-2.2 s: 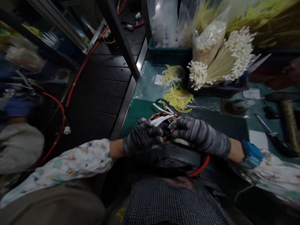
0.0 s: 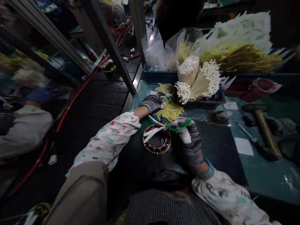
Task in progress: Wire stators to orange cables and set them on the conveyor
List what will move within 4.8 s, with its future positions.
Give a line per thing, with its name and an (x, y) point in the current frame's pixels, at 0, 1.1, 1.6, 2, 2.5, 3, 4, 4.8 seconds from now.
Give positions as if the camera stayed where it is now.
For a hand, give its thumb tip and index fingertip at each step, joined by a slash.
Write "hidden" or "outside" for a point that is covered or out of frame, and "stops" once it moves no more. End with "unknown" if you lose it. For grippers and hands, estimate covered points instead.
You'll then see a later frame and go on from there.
curved yellow insulating strip: hidden hidden (192, 143) (181, 146) (185, 119) (181, 126) (182, 131) hidden
left hand: (162, 106)/(163, 95) (157, 92)/(153, 89) (180, 139)/(185, 136) (172, 140)/(182, 129) (177, 131)/(175, 129) (168, 130)/(170, 128) (170, 136)/(171, 133) (157, 135)/(152, 128)
right hand: (177, 125)/(175, 124) (180, 124)/(177, 121) (179, 124)/(177, 122) (176, 131)/(180, 123) (182, 121)/(179, 121) (179, 124)/(176, 121) (178, 131)/(178, 130) (150, 150)/(148, 143)

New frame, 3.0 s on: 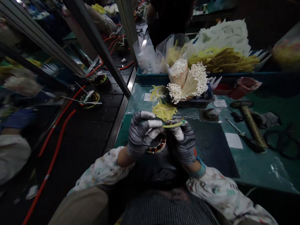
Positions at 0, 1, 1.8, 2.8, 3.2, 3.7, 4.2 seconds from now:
stator with orange cable: (156, 141) (156, 141) (152, 139) (157, 149) (160, 148) (161, 148) (162, 149)
left hand: (161, 129)/(162, 127) (164, 135)/(165, 132) (152, 135)/(148, 129) (157, 160)/(150, 135) (158, 160)/(152, 134) (159, 162)/(151, 137) (159, 165)/(151, 139)
right hand: (171, 123)/(170, 121) (170, 130)/(172, 129) (147, 151)/(145, 144) (160, 154)/(161, 140) (170, 161)/(162, 154) (163, 154)/(164, 134) (163, 156)/(165, 134)

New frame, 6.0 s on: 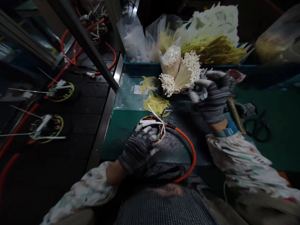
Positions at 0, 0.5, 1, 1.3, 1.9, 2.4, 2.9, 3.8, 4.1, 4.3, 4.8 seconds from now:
white cable tie: hidden hidden (166, 147) (156, 140) (158, 138) (156, 137) (161, 132) (169, 123) stops
white cable tie: hidden hidden hidden hidden hidden hidden hidden hidden hidden (179, 111) (168, 150)
left hand: (157, 143)/(159, 137) (158, 145)/(157, 137) (159, 144)/(155, 138) (159, 145)/(154, 139) (159, 143)/(157, 138) (160, 144)/(158, 138) (161, 144)/(158, 137) (155, 145)/(155, 141) (159, 148)/(156, 142) (160, 149)/(156, 142) (161, 149)/(155, 143)

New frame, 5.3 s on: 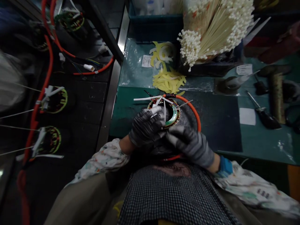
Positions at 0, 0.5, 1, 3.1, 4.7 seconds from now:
stator with orange cable: (164, 112) (163, 112) (165, 112) (164, 114) (193, 120)
white cable tie: (165, 116) (167, 129) (174, 133) (171, 130) (194, 146)
glue bottle with nozzle: (234, 83) (234, 83) (234, 83) (184, 134) (207, 130)
left hand: (167, 132)/(165, 125) (168, 131)/(165, 126) (169, 132)/(167, 123) (163, 110)/(163, 97) (214, 108)/(193, 104)
right hand: (173, 139)/(169, 134) (165, 117)/(161, 115) (170, 124)/(165, 124) (187, 134)/(188, 127) (199, 131)/(203, 122)

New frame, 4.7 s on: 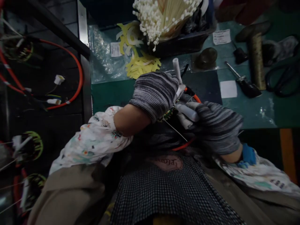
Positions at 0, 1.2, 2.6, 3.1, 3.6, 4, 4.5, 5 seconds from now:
stator with orange cable: (170, 105) (113, 119) (22, 174) (22, 174) (22, 174) (22, 174) hidden hidden
stator with orange cable: (20, 49) (20, 49) (20, 49) (42, 81) (64, 104) (132, 103) (133, 103) (134, 106)
white cable tie: (176, 131) (123, 137) hidden hidden hidden hidden hidden hidden
glue bottle with nozzle: (187, 112) (209, 57) stops
left hand: (188, 88)/(171, 88) (113, 113)/(114, 97) outside (60, 87)/(44, 82) unknown

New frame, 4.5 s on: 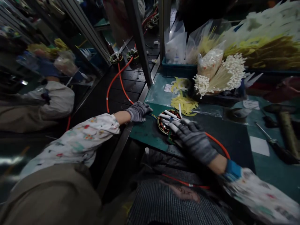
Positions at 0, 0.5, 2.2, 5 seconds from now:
stator with orange cable: (169, 123) (169, 125) (178, 129) (177, 132)
left hand: (145, 117)/(151, 110) (137, 120)/(142, 118) (170, 141)/(173, 142) (184, 105)/(185, 102)
right hand: (177, 135)/(171, 126) (171, 138)/(171, 131) (190, 142)/(182, 136) (201, 132)/(198, 126)

